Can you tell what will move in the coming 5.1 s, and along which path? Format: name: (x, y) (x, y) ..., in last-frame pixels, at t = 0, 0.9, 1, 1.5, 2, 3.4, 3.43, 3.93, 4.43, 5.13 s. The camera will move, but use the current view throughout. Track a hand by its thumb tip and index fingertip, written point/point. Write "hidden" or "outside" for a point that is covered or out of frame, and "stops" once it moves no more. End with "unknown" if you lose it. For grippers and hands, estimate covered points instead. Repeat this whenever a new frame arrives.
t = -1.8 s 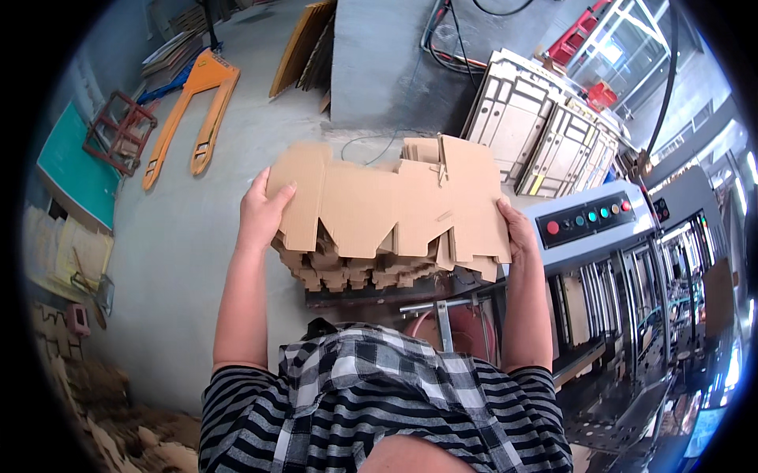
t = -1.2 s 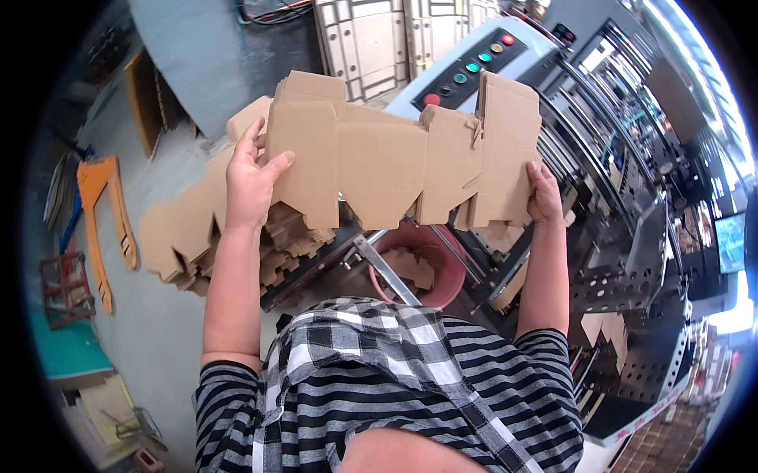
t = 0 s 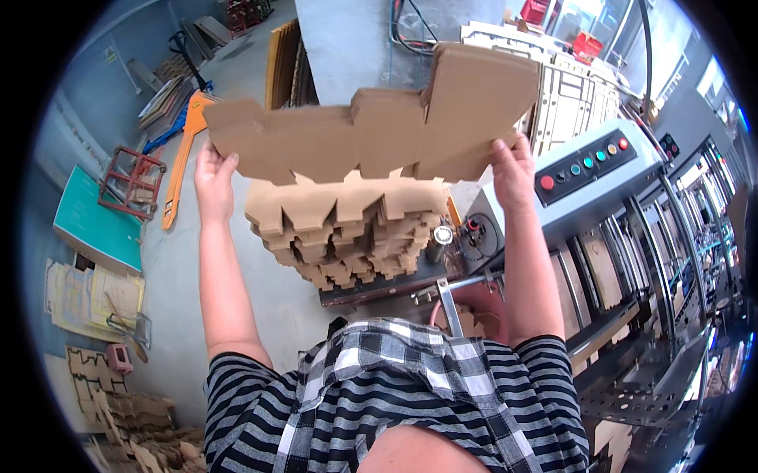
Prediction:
bundle of brown cardboard box blanks: (373, 136) (355, 165) (370, 167) (393, 154) (563, 218) (484, 353) stops
left hand: (237, 154)/(226, 131) (249, 173)/(218, 148) (274, 168)/(237, 127) (377, 160)/(363, 137) (547, 218)/(554, 188) (499, 334)/(482, 335) (499, 335)/(483, 334) (506, 344)/(493, 348) (507, 342)/(492, 345) (504, 344)/(487, 347)
right hand: (498, 143)/(499, 130) (471, 158)/(475, 142) (472, 158)/(476, 143) (502, 166)/(506, 150) (610, 285)/(631, 275) (542, 356)/(538, 364) (540, 357)/(537, 364) (546, 355)/(543, 362) (554, 350)/(552, 351) (551, 353)/(552, 353)

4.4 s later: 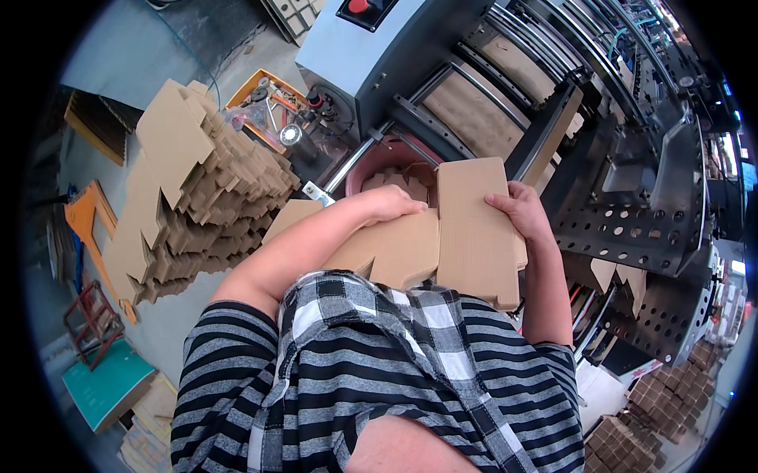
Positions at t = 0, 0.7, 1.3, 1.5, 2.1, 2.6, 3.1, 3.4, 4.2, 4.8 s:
bundle of brown cardboard box blanks: (405, 241) (405, 243) (402, 243) (402, 243) (401, 232) (399, 226) (397, 231) (398, 234) (407, 223) (393, 213)
left hand: (425, 209)/(413, 217) (424, 210)/(411, 221) (430, 209)/(432, 213) (431, 212)/(435, 212) (423, 196)/(437, 197) (428, 190)/(439, 180) (431, 201)/(429, 174) (426, 206)/(422, 197) (445, 185)/(443, 165) (429, 176)/(426, 154)
right hand: (488, 195)/(488, 193) (487, 199)/(490, 195) (481, 187)/(485, 178) (481, 187)/(488, 176) (482, 175)/(488, 167) (489, 175)/(489, 172) (476, 190)/(470, 197) (480, 191)/(480, 194) (494, 131)/(507, 103) (544, 95)/(550, 86)

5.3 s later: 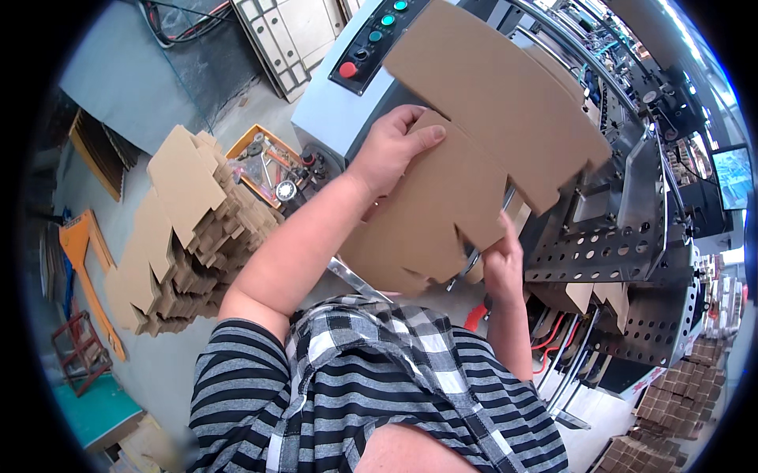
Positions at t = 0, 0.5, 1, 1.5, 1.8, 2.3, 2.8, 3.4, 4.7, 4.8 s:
bundle of brown cardboard box blanks: (456, 183) (463, 206) (475, 178) (492, 192) (485, 189) (483, 191) (483, 189) (471, 205) (499, 175) (494, 181)
left hand: (441, 129)/(440, 119) (438, 216)/(444, 191) (424, 190)/(431, 153) (464, 208)/(461, 177) (465, 201)/(454, 170) (464, 202)/(449, 171) (469, 208)/(463, 167) (476, 150)/(482, 143) (369, 88)/(384, 82) (352, 73)/(364, 57)
right hand: (477, 252)/(489, 205) (491, 220)/(500, 208) (519, 211)/(520, 195) (493, 216)/(488, 195) (477, 220)/(465, 200) (478, 217)/(461, 201) (491, 213)/(476, 197) (493, 213)/(478, 196) (527, 188)/(518, 177) (527, 188)/(522, 178)

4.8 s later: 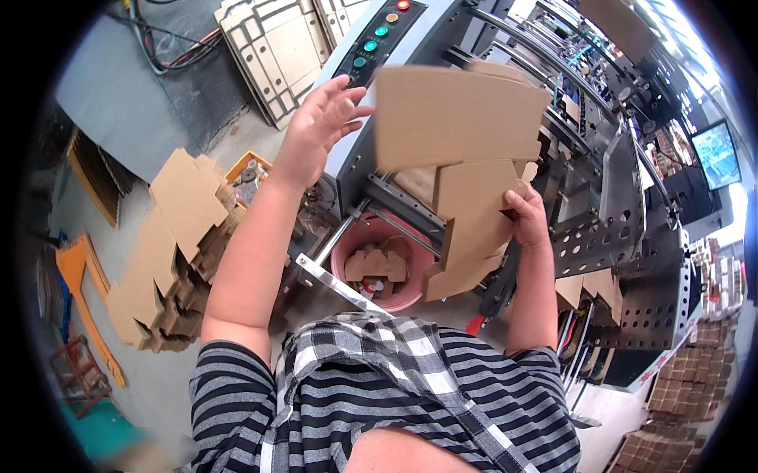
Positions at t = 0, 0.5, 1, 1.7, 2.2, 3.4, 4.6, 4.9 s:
bundle of brown cardboard box blanks: (476, 189) (454, 203) (457, 176) (501, 153) (622, 237) (595, 285) (590, 280) (589, 284)
left hand: (341, 97)/(351, 82) (371, 185)/(379, 169) (370, 173)/(370, 156) (363, 166)/(359, 142) (465, 270)/(490, 212) (393, 286)/(404, 267) (383, 295)/(396, 280) (379, 297)/(389, 280)
right hand: (508, 192)/(503, 184) (501, 208)/(504, 196) (540, 174)/(558, 166) (488, 200)/(497, 189) (632, 300)/(635, 279) (596, 297)/(591, 294) (586, 282)/(586, 291) (612, 305)/(607, 317)

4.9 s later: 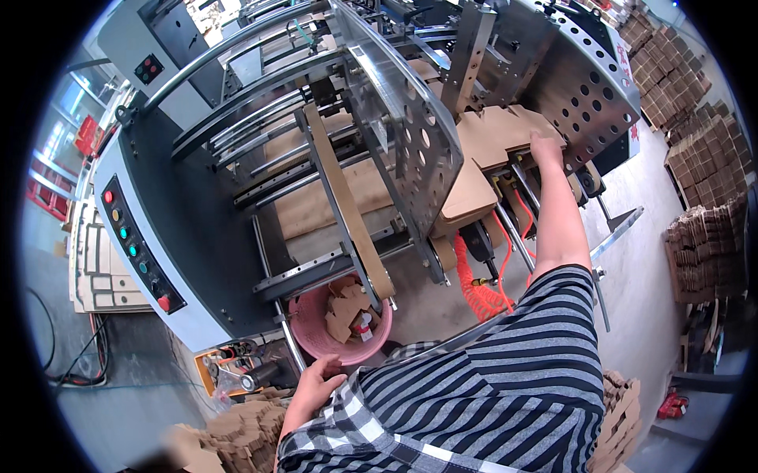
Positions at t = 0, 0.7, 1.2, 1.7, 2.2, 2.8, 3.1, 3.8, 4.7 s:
left hand: (343, 378)/(337, 357) (346, 377)/(341, 356) (344, 370)/(339, 349) (338, 378)/(328, 357) (335, 378)/(326, 356) (308, 401)/(298, 382) (326, 388)/(315, 368) (330, 379)/(321, 362) (279, 463)/(257, 454)
right hand: (531, 130)/(541, 140) (512, 127)/(521, 132) (517, 130)/(531, 139) (476, 218)/(482, 217) (470, 221)/(475, 221) (526, 164)/(520, 173) (575, 147)/(571, 164) (563, 131)/(550, 130) (225, 430)/(208, 426)

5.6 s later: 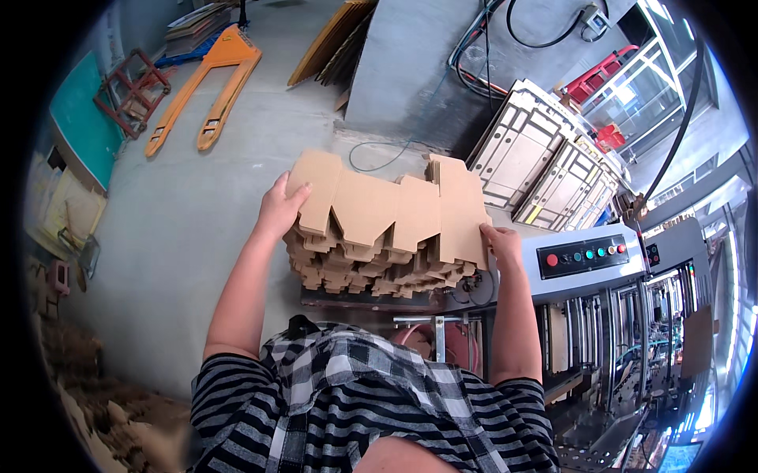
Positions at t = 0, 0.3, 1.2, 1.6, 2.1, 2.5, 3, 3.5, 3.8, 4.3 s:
bundle of brown cardboard box blanks: (388, 207) (391, 206) (419, 193) (409, 198) (426, 199) (428, 199) (435, 194) (440, 195) (441, 195) (446, 196)
left hand: (305, 185)/(290, 172) (305, 187)/(290, 172) (311, 168)/(299, 136) (341, 169)/(314, 116) (440, 214)/(429, 179) (444, 210)/(427, 182) (450, 212)/(436, 184) (455, 215)/(442, 187) (457, 213)/(445, 186) (461, 215)/(449, 189)
right hand: (482, 224)/(485, 231) (492, 222)/(493, 225) (510, 233)/(519, 215) (509, 231)/(519, 211) (506, 232)/(515, 214) (541, 213)/(548, 176) (508, 197)/(509, 199) (510, 200)/(508, 198) (512, 198)/(509, 200) (517, 195)/(513, 195)

